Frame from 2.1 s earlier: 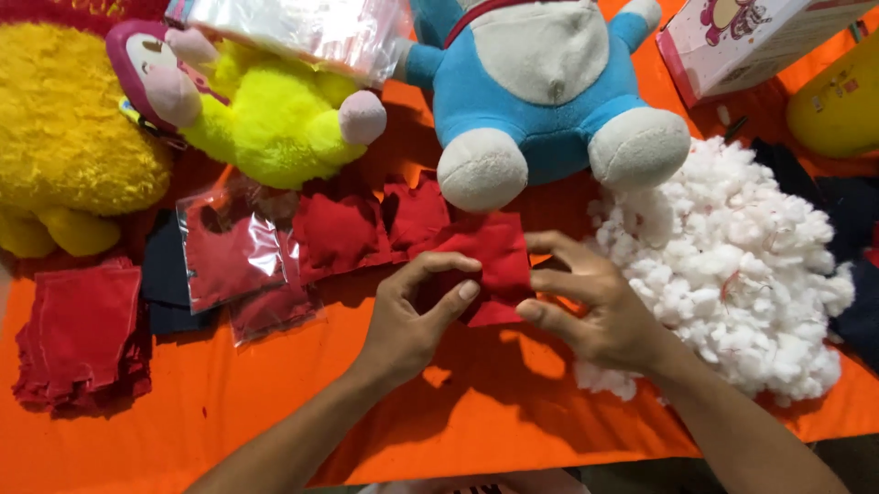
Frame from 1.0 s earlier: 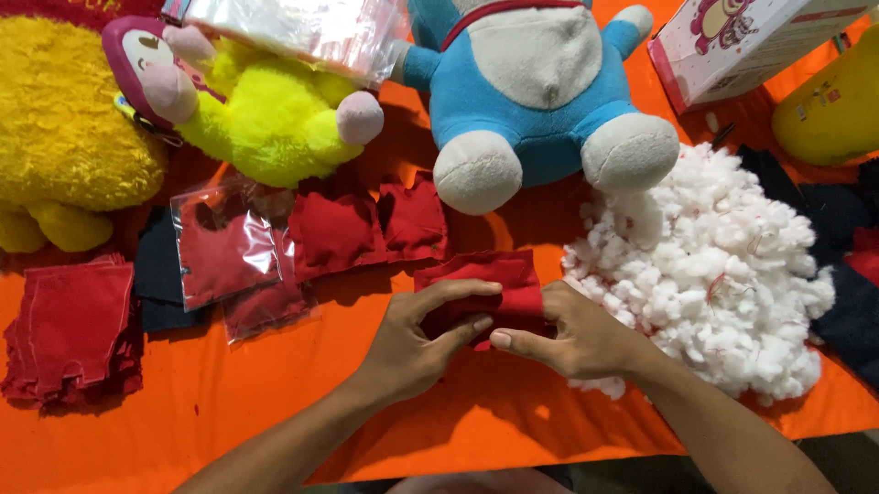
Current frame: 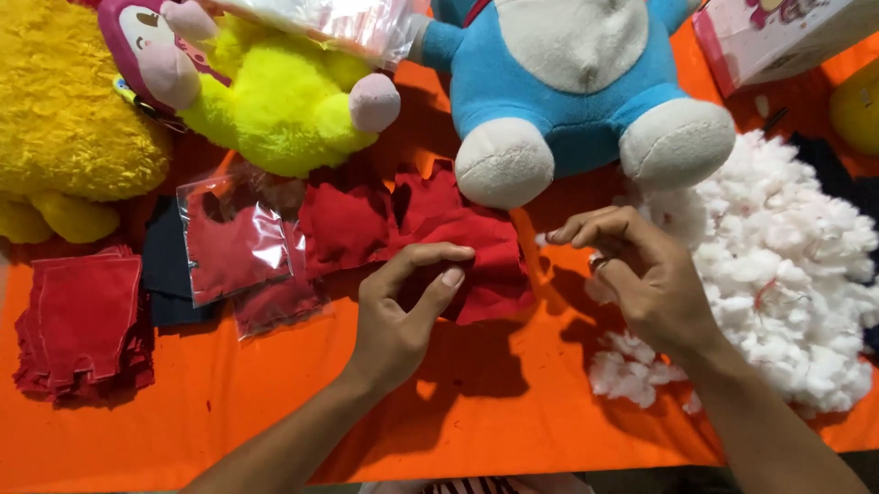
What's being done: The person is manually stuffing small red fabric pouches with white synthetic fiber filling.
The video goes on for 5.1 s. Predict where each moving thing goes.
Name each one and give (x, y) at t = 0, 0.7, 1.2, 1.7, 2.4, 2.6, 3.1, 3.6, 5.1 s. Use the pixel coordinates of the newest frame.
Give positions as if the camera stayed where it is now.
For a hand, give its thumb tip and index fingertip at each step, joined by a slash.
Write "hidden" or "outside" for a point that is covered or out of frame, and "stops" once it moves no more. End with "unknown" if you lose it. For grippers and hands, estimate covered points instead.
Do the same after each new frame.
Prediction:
red fabric pouch: (475, 265) (478, 272) (492, 276) (502, 281) (512, 294) (512, 302) (518, 283) (521, 283) (514, 298)
pile of white fiber filling: (755, 272) (755, 272) (755, 272) (755, 272) (755, 272) (755, 272) (755, 272) (755, 272) (734, 292)
small white fiber tuft: hidden hidden (557, 274) (555, 253) hidden hidden hidden hidden hidden
left hand: (454, 267)/(468, 251) (460, 273)/(477, 257) (475, 280)/(493, 257) (490, 288)/(504, 259) (514, 317)/(527, 280) (519, 325)/(534, 297) (493, 294)/(510, 274) (499, 300)/(507, 263) (491, 297)/(509, 290)
right hand: (602, 262)/(577, 245) (577, 252)/(561, 231) (571, 275)/(565, 269) (564, 272)/(552, 273) (525, 339)/(499, 319) (520, 351)/(503, 326) (528, 316)/(537, 321) (532, 334)/(516, 301) (628, 221)/(656, 143)

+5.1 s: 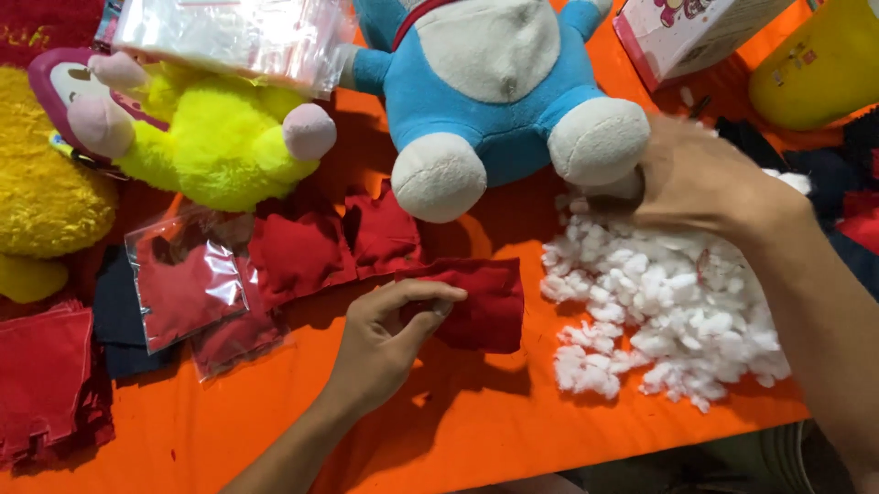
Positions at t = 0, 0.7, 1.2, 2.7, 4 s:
red fabric pouch: (467, 303) (460, 289) (457, 282) (447, 280) (439, 280)
pile of white fiber filling: (676, 272) (683, 305) (685, 288) stops
left hand: (444, 305)/(461, 296) (447, 289)/(462, 279) (436, 281)/(452, 269) (431, 285)/(435, 264) (425, 277)/(428, 264)
right hand: (569, 216)/(588, 139) (601, 302)/(583, 220) (615, 451)/(599, 426) (557, 283)/(559, 265) (510, 275)/(493, 242)

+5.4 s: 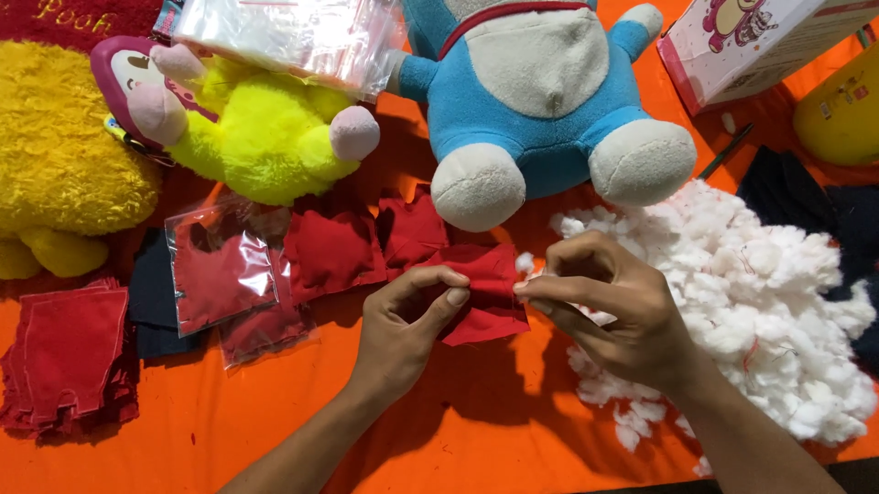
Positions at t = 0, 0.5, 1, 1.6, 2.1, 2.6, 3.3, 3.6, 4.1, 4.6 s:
red fabric pouch: (472, 292) (475, 294) (476, 292) (480, 300) (491, 303) (491, 298) (489, 301) (495, 302) (495, 299) (491, 294)
left hand: (463, 291)/(467, 284) (464, 293)/(470, 284) (472, 304)/(471, 279) (482, 320)/(488, 294) (489, 333)/(500, 303) (478, 320)/(498, 293) (476, 319)/(492, 292) (485, 326)/(503, 291) (482, 327)/(492, 280) (473, 321)/(489, 275)
right hand: (534, 303)/(519, 285) (525, 302)/(519, 287) (531, 302)/(520, 297) (513, 322)/(483, 301) (499, 343)/(481, 331) (512, 319)/(499, 299) (496, 341)/(486, 319) (513, 332)/(494, 326) (513, 338)/(497, 318) (533, 325)/(513, 300)

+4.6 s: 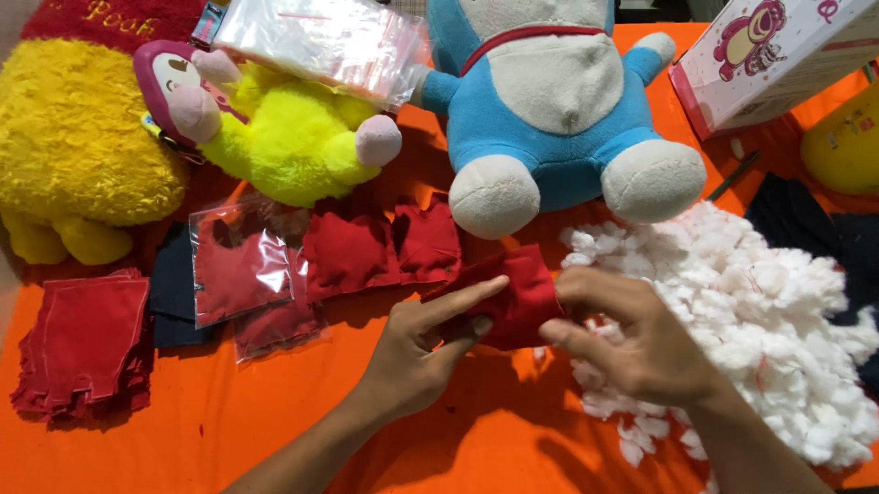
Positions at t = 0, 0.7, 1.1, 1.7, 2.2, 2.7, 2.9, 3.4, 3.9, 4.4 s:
red fabric pouch: (504, 299) (491, 297) (491, 296) (492, 299) (491, 299) (491, 298) (491, 298) (491, 298) (491, 297) (489, 311)
left hand: (485, 326)/(503, 281) (475, 310)/(492, 285) (475, 310)/(490, 286) (478, 308)/(495, 289) (476, 309)/(495, 289) (477, 309)/(494, 290) (476, 308)/(494, 289) (476, 309)/(493, 291) (486, 312)/(492, 288) (491, 316)/(498, 301)
right hand: (545, 331)/(525, 307) (550, 307)/(543, 299) (550, 310)/(538, 301) (552, 311)/(531, 292) (550, 308)/(540, 300) (549, 301)/(539, 293) (544, 313)/(536, 268) (539, 310)/(529, 285) (545, 297)/(542, 275) (549, 294)/(544, 268)

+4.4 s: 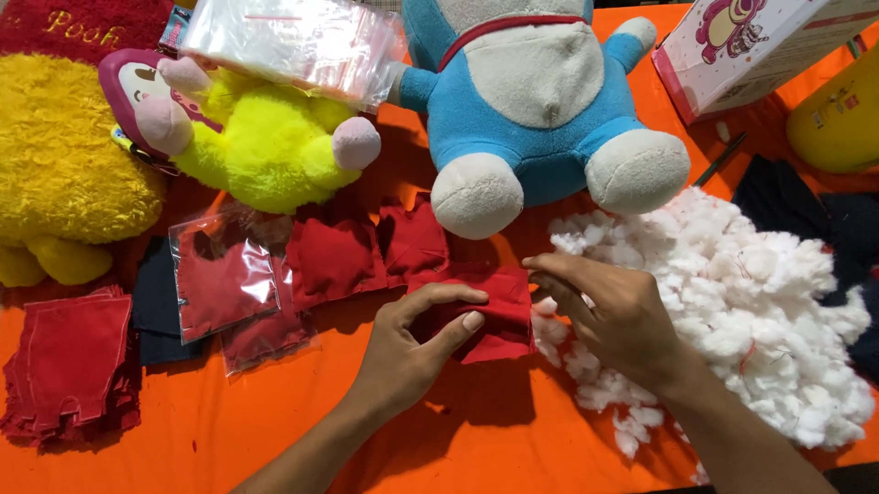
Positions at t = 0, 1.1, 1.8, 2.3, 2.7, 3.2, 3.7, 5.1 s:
small white fiber tuft: hidden (522, 293) (527, 293) (525, 300) (528, 309) (528, 309) hidden hidden
left hand: (479, 316)/(486, 301) (468, 299)/(479, 291) (483, 317)/(486, 282) (467, 305)/(490, 292) (472, 316)/(495, 286) (480, 321)/(493, 302) (485, 326)/(491, 298) (490, 339)/(510, 309)
right hand: (537, 290)/(531, 264) (527, 311)/(534, 283) (537, 306)/(534, 289) (532, 314)/(534, 292) (535, 321)/(529, 294) (530, 331)/(533, 309) (525, 323)/(523, 303) (514, 345)/(495, 328)

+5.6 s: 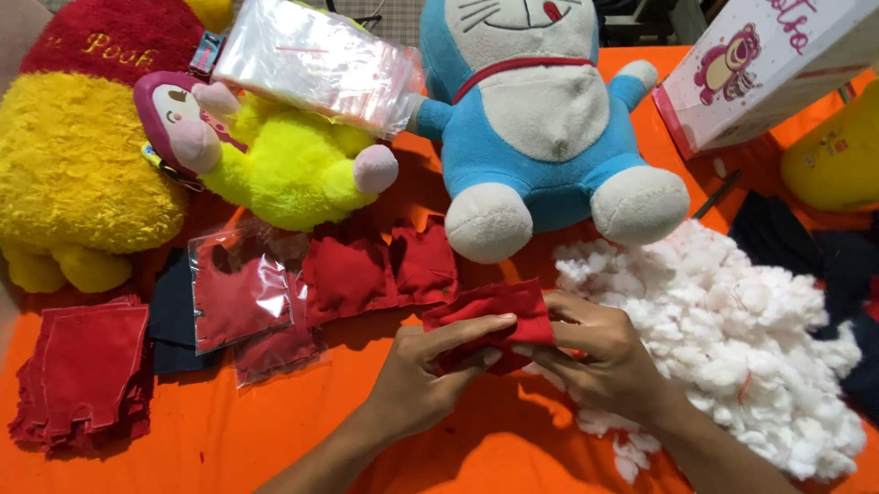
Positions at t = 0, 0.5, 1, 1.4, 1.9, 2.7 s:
red fabric pouch: (492, 324) (500, 337) (503, 334) (506, 339) (500, 337) (500, 348)
left hand: (496, 354)/(511, 318) (488, 372)/(518, 340) (496, 358)/(515, 332) (494, 355)/(521, 336) (493, 358)/(513, 339) (492, 369)/(516, 349)
right hand: (519, 351)/(505, 334) (515, 374)/(502, 358) (524, 365)/(514, 343) (515, 379)/(505, 366) (513, 387)/(505, 367) (517, 383)/(520, 388)

